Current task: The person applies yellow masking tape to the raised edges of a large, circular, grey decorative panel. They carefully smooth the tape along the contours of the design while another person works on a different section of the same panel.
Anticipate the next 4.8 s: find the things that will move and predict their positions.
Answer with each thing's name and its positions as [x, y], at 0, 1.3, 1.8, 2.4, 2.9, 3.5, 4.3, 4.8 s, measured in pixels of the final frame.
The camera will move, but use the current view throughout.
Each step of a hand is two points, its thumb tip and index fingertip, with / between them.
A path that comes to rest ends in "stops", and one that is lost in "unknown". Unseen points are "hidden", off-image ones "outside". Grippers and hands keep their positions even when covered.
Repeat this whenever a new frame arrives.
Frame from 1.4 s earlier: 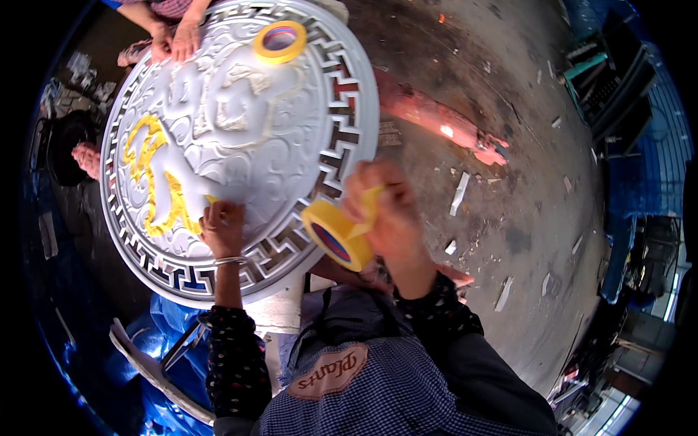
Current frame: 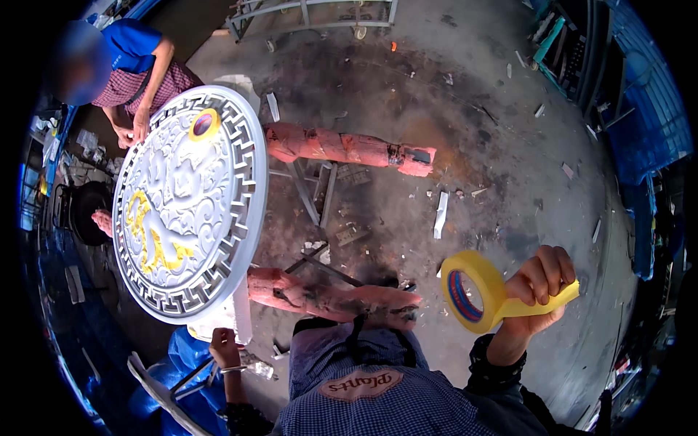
yellow masking tape roll: [471, 291] [458, 239] [469, 223] [385, 159] [243, 191] [196, 198] [187, 223] [201, 241]
left hand: [231, 329]/[231, 331] [373, 365]/[373, 362] [409, 364]/[393, 360] [411, 331]/[403, 331] [327, 332]/[306, 333] [293, 333]/[305, 336] [209, 218]/[202, 221] [199, 250]/[196, 254]
right hand: [558, 305]/[567, 284] [503, 179]/[491, 185] [479, 159]/[464, 168] [378, 102]/[371, 113] [228, 129]/[231, 134] [184, 146]/[187, 149] [197, 214]/[181, 216] [227, 239]/[200, 237]

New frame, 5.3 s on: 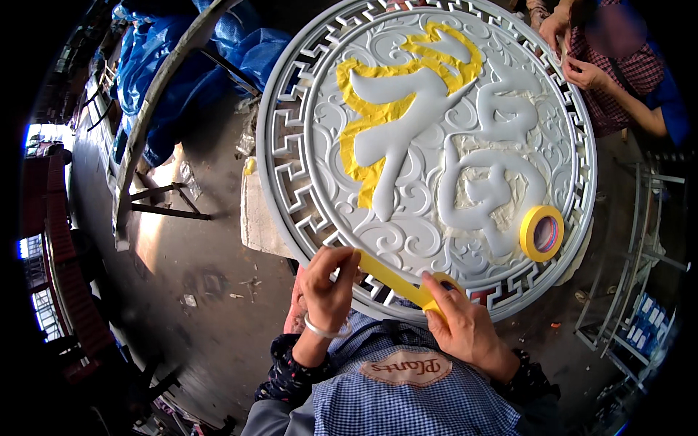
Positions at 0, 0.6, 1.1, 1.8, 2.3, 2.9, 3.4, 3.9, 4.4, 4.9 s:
yellow masking tape roll: [442, 296] [438, 286] [435, 287] [430, 288] stops
left hand: [358, 261]/[356, 255] [362, 223]/[363, 211] [364, 220]/[360, 214] [364, 218]/[358, 213] [362, 217]/[358, 212] [365, 216]/[358, 211] [365, 215]/[356, 210] [361, 212]/[359, 205] [362, 245]/[371, 218] [359, 247]/[371, 218]
right hand: [425, 317]/[422, 274] [398, 304]/[398, 261] [392, 305]/[396, 260] [387, 305]/[392, 260] [384, 305]/[388, 261] [385, 307]/[387, 263] [385, 306]/[389, 262] [385, 304]/[389, 261] [386, 305]/[389, 262] [383, 310]/[390, 263]

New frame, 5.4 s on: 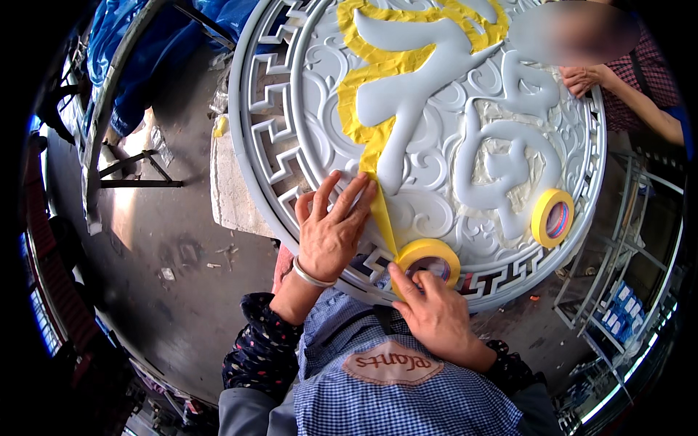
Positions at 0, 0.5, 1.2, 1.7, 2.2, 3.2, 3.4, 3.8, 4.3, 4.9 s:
left hand: [359, 216]/[374, 185] [361, 212]/[372, 180] [355, 218]/[375, 189] [355, 217]/[376, 188] [352, 210]/[376, 187] [386, 251]/[379, 233] [375, 246]/[371, 233] [374, 211]/[374, 202] [367, 197]/[364, 190] [369, 194]/[361, 193]
right hand: [396, 304]/[396, 262] [379, 212]/[395, 216] [378, 200]/[388, 202] [379, 199]/[386, 201] [374, 210]/[376, 209] [387, 247]/[388, 229] [387, 248]/[396, 227] [399, 238]/[405, 230] [399, 234]/[392, 219] [398, 235]/[388, 209]

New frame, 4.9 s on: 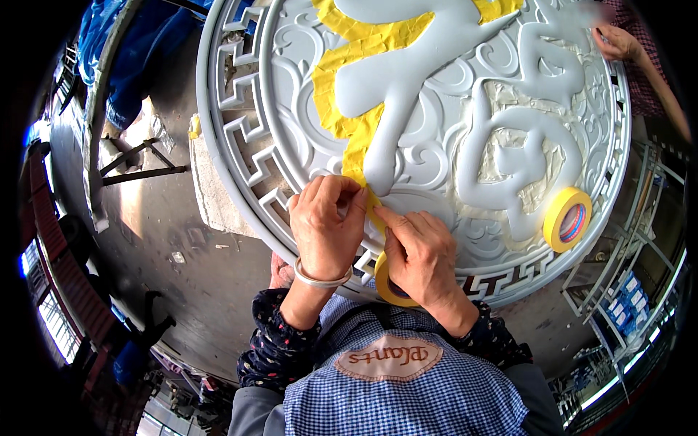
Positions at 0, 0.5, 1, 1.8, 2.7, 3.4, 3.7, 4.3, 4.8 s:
yellow masking tape roll: [409, 275] [409, 275] [409, 275] [409, 275] [409, 275] [409, 275] [409, 275] [409, 275] [421, 283]
left hand: [359, 192]/[350, 190] [360, 190]/[350, 191] [361, 190]/[348, 194] [361, 189]/[347, 194] [326, 183]/[322, 172] [357, 227]/[368, 189] [353, 228]/[372, 193] [347, 226]/[375, 194] [347, 227]/[374, 194]
right hand: [392, 236]/[380, 209] [390, 235]/[381, 207] [392, 235]/[382, 207] [396, 238]/[382, 208] [394, 235]/[383, 207] [391, 222]/[396, 204] [382, 204]/[392, 199] [381, 203]/[387, 210] [377, 242]/[382, 245]

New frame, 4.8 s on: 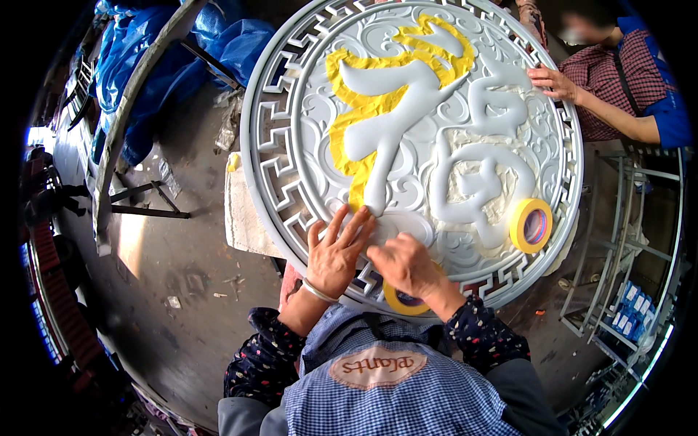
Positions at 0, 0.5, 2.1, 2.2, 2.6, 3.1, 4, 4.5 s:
yellow masking tape roll: [413, 288] [417, 304] [426, 293] [425, 293] [423, 274] [426, 280] [433, 275] [416, 293]
small piece of yellow tape: hidden hidden hidden hidden hidden [358, 281] [339, 260] [353, 259]
left hand: [351, 248]/[372, 219] [371, 259]/[375, 221] [394, 300]/[397, 297] [394, 301]/[397, 298] [369, 282]/[363, 276] [371, 290]/[360, 264] [337, 260]/[336, 255] [356, 266]/[349, 249]
right hand: [375, 257]/[379, 259] [409, 269]/[415, 265] [422, 284]/[408, 270] [422, 281]/[407, 268] [385, 284]/[385, 275] [377, 291]/[380, 287] [392, 284]/[380, 276] [386, 274]/[372, 246]

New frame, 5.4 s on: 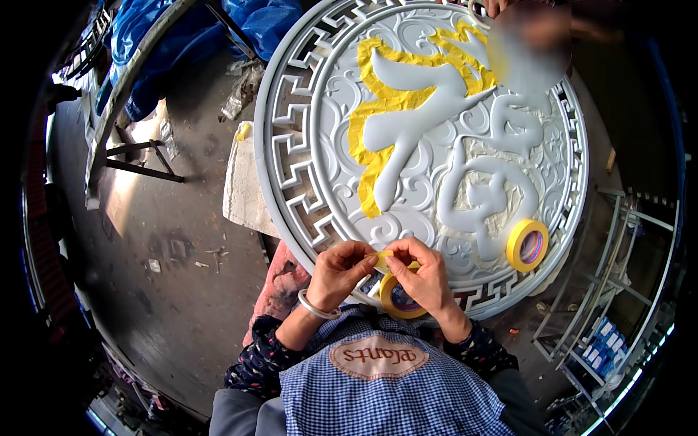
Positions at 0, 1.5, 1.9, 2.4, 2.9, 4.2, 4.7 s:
small piece of yellow tape: [386, 257] [382, 223] [382, 238] [382, 236] [382, 225] stops
small piece of yellow tape: [376, 259] [349, 232] [355, 231] [353, 232] [357, 224] stops
left hand: [374, 261]/[373, 255] [367, 243]/[351, 222] [376, 241]/[358, 224] [374, 239]/[356, 226] [373, 229]/[355, 215] [374, 224]/[354, 208] [375, 223]/[355, 209]
right hand: [387, 257]/[388, 250] [394, 245]/[388, 222] [393, 243]/[386, 225] [389, 238]/[396, 233] [388, 225]/[395, 226] stops

